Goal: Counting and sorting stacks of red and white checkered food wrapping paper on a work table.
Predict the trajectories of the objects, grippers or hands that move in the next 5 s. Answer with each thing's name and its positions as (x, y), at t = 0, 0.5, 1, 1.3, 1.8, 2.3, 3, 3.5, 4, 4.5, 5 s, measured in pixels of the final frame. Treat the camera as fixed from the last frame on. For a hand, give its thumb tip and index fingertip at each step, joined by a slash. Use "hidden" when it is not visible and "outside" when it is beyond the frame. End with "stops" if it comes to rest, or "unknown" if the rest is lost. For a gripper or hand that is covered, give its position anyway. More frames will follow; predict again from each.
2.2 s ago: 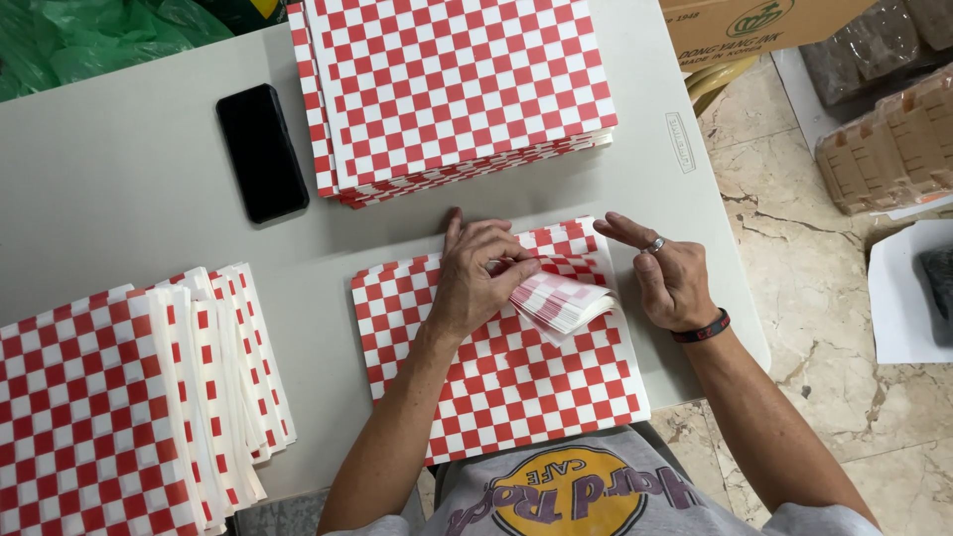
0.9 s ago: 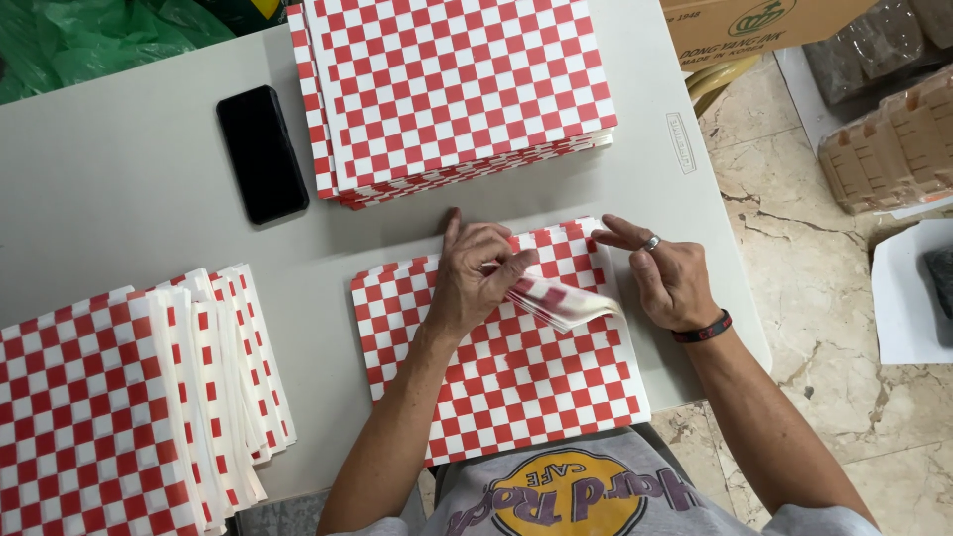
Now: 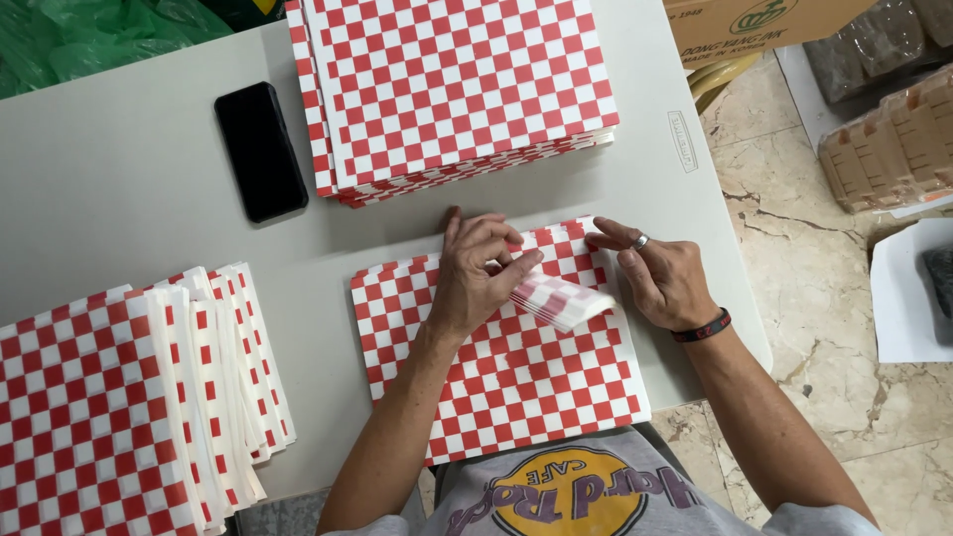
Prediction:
left hand: (542, 260)/(511, 276) (541, 267)/(521, 232) (540, 257)/(514, 271) (539, 266)/(525, 245) (537, 265)/(528, 261) (532, 266)/(527, 263) (524, 250)/(507, 283) (538, 263)/(513, 274) (534, 264)/(517, 238) (536, 258)/(512, 275) (533, 258)/(513, 270)
right hand: (631, 253)/(599, 220) (641, 254)/(605, 214) (621, 259)/(589, 226) (642, 257)/(604, 217) (652, 252)/(617, 212) (648, 251)/(614, 214) (640, 251)/(606, 216) (617, 269)/(586, 234) (647, 254)/(612, 216) (618, 259)/(589, 226) (647, 253)/(612, 215)

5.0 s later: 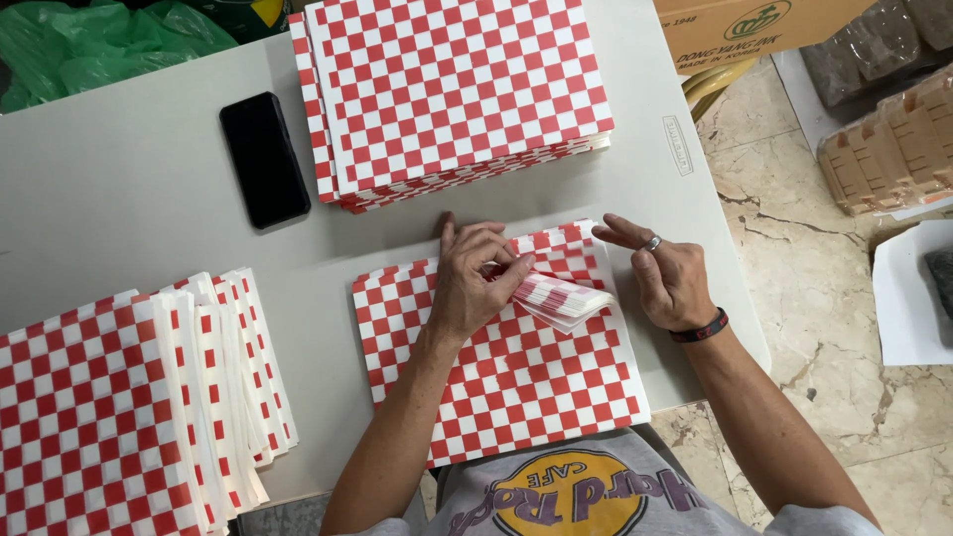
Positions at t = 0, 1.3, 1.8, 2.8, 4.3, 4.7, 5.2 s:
batch of red and white checkered paper sheets: (499, 354) (500, 356) (501, 354) (501, 355) (496, 372) (499, 389) (519, 376)
left hand: (532, 261)/(512, 273) (533, 275)/(520, 271) (536, 270)/(513, 277) (540, 265)/(517, 277) (412, 363)/(349, 327) (357, 405)/(286, 350) (343, 455)/(339, 423)
right hand: (644, 255)/(609, 218) (640, 254)/(606, 219) (618, 261)/(589, 229) (616, 270)/(586, 236) (606, 288)/(600, 276) (627, 309)/(622, 291) (720, 345)/(717, 315)

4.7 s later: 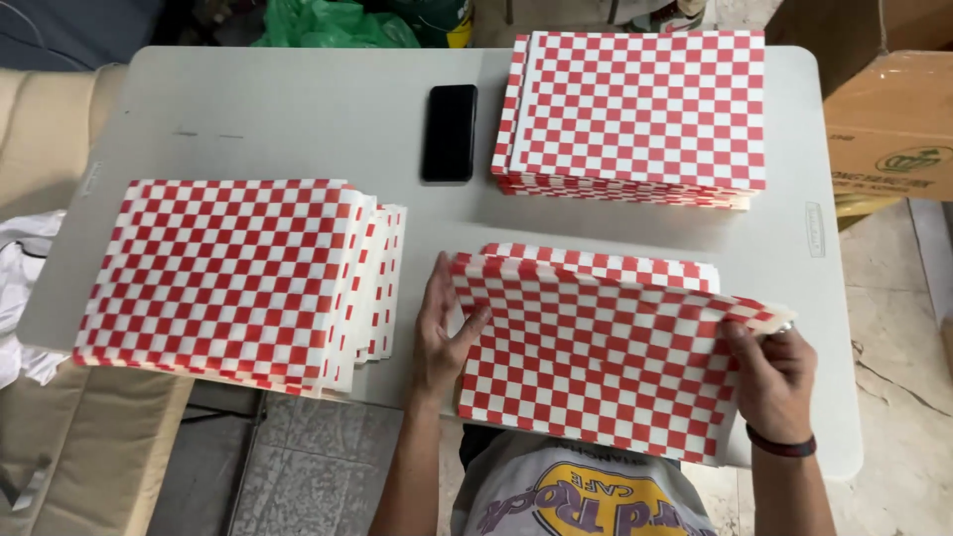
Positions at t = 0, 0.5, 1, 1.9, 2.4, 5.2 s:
batch of red and white checkered paper sheets: (599, 354) (643, 328) (658, 288) (626, 108) (623, 118) (507, 230)
left hand: (485, 313)/(442, 254) (488, 325)/(492, 301) (508, 317)/(511, 289) (538, 94)/(535, 90) (600, 123)/(592, 78) (524, 461)/(524, 426)
right hand: (736, 333)/(734, 318) (833, 374)/(835, 349) (775, 346)/(766, 340) (722, 94)/(735, 98) (753, 91)/(765, 81) unknown

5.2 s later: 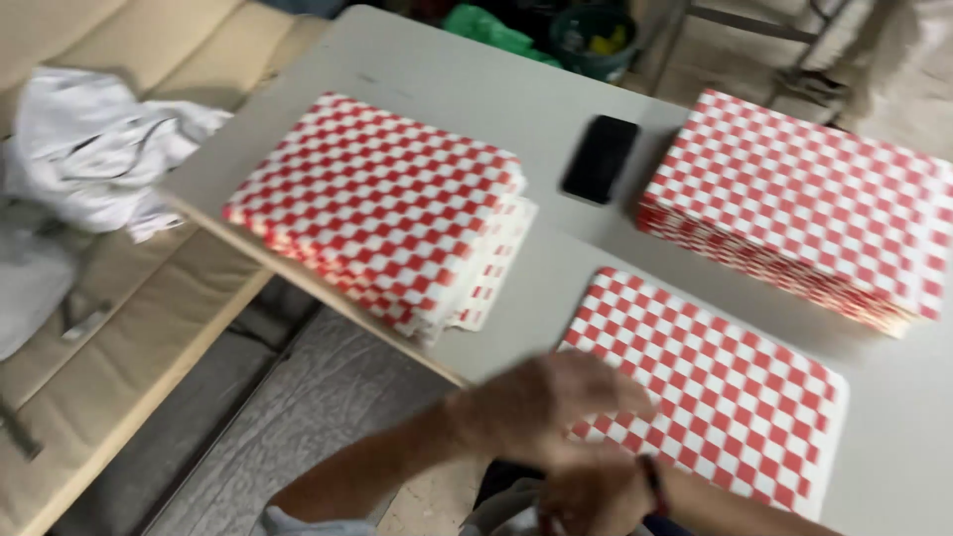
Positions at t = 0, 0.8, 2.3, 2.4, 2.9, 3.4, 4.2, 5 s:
batch of red and white checkered paper sheets: (372, 201) (379, 199) (382, 208) (378, 208) (380, 201) (396, 162) (773, 376) (734, 388)
left hand: (620, 451)/(634, 415) (311, 128)/(283, 148) (324, 140)/(287, 144) (324, 139)/(287, 145) (326, 138)/(290, 144) (298, 107)/(248, 103) (629, 340)/(634, 322) (605, 356)/(604, 315)

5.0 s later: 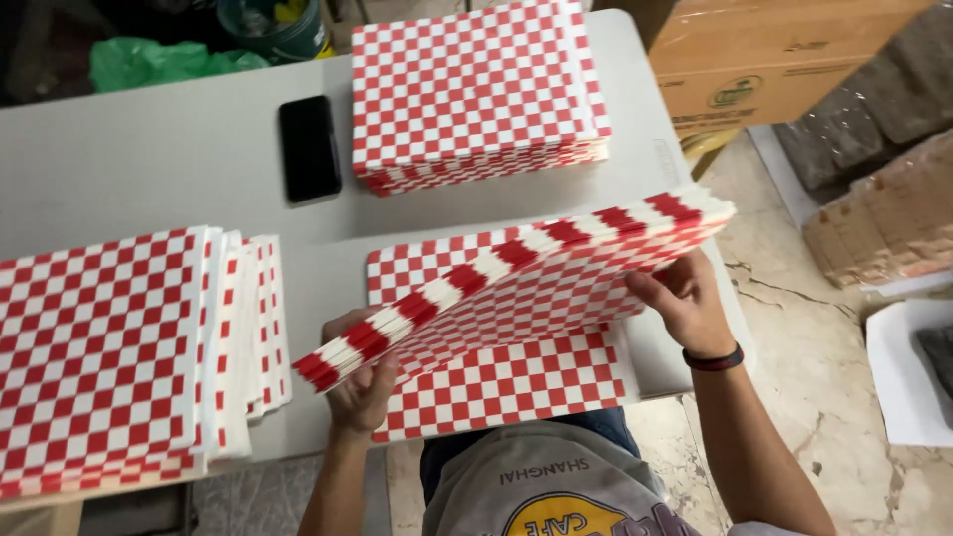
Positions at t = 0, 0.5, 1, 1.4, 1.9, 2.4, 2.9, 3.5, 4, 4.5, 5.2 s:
batch of red and white checkered paper sheets: (521, 298) (522, 278) (527, 284) (516, 341) (485, 359) (532, 355) (547, 359) (524, 362) (527, 357) (526, 355) (518, 353)
left hand: (393, 357)/(369, 320) (396, 337)/(374, 318) (393, 362)/(377, 334) (419, 345)/(412, 350) (417, 334)/(420, 330) (428, 365)/(430, 323) (442, 384)/(453, 335) (418, 324)/(416, 335) (412, 329)/(410, 334) (414, 311)/(409, 331) (421, 314)/(416, 321)
right hand: (630, 278)/(639, 226) (641, 249)/(643, 205) (657, 275)/(643, 273) (612, 297)/(626, 314) (591, 380)/(570, 334) (609, 304)/(602, 293) (613, 302)/(595, 257) (566, 247)/(584, 253) (573, 250)/(584, 248) (569, 240)/(582, 248) (568, 239)/(583, 253)

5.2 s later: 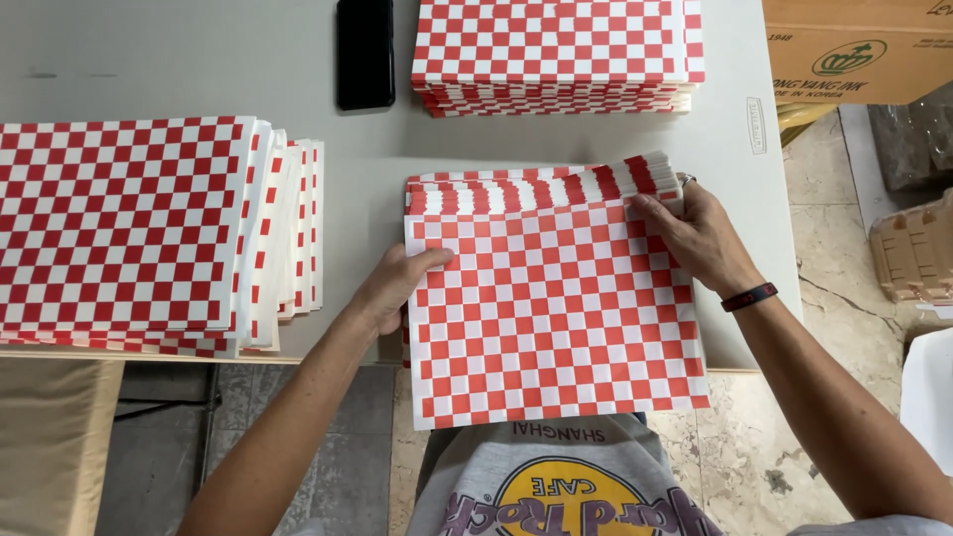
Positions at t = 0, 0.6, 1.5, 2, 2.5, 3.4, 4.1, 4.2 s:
batch of red and white checkered paper sheets: (554, 302) (546, 312) (563, 312) (514, 339) (553, 337) (546, 342) (551, 332) (553, 319)
right hand: (632, 191)/(643, 210) (625, 240)/(602, 211) (625, 209)/(637, 218) (565, 279)/(560, 253) (569, 268)/(575, 238) (624, 298)/(616, 261) (634, 301)/(629, 246) (647, 289)/(648, 258)

